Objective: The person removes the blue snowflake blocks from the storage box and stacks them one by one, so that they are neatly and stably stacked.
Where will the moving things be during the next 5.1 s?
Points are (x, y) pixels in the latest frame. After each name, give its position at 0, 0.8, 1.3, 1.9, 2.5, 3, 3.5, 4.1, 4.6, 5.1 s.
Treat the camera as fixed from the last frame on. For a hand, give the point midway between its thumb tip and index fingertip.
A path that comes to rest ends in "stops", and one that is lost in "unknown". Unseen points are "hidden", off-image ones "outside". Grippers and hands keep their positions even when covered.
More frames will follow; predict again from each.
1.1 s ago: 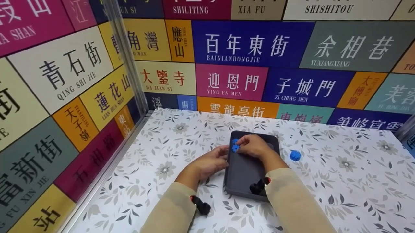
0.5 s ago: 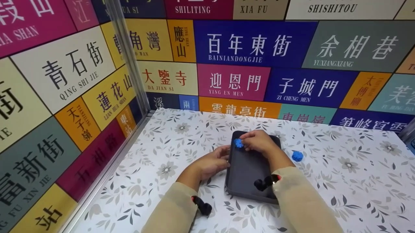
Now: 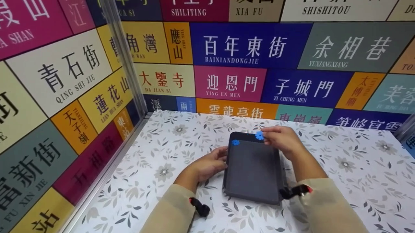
blue snowflake block: (260, 135) (296, 149) (295, 153) stops
right hand: (265, 130) (301, 143) (301, 146) (301, 145) (289, 139) (265, 135) (245, 127) (243, 135) (240, 141) (239, 144)

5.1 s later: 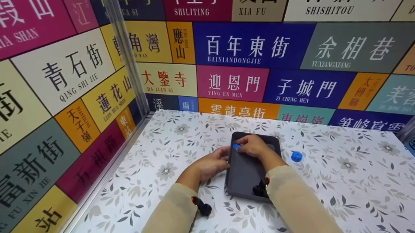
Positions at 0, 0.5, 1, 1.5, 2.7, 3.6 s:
blue snowflake block: (236, 147) (237, 145) (242, 135) (262, 132) (298, 153) (297, 155)
right hand: (241, 144) (244, 141) (249, 130) (268, 126) (304, 147) (305, 148)

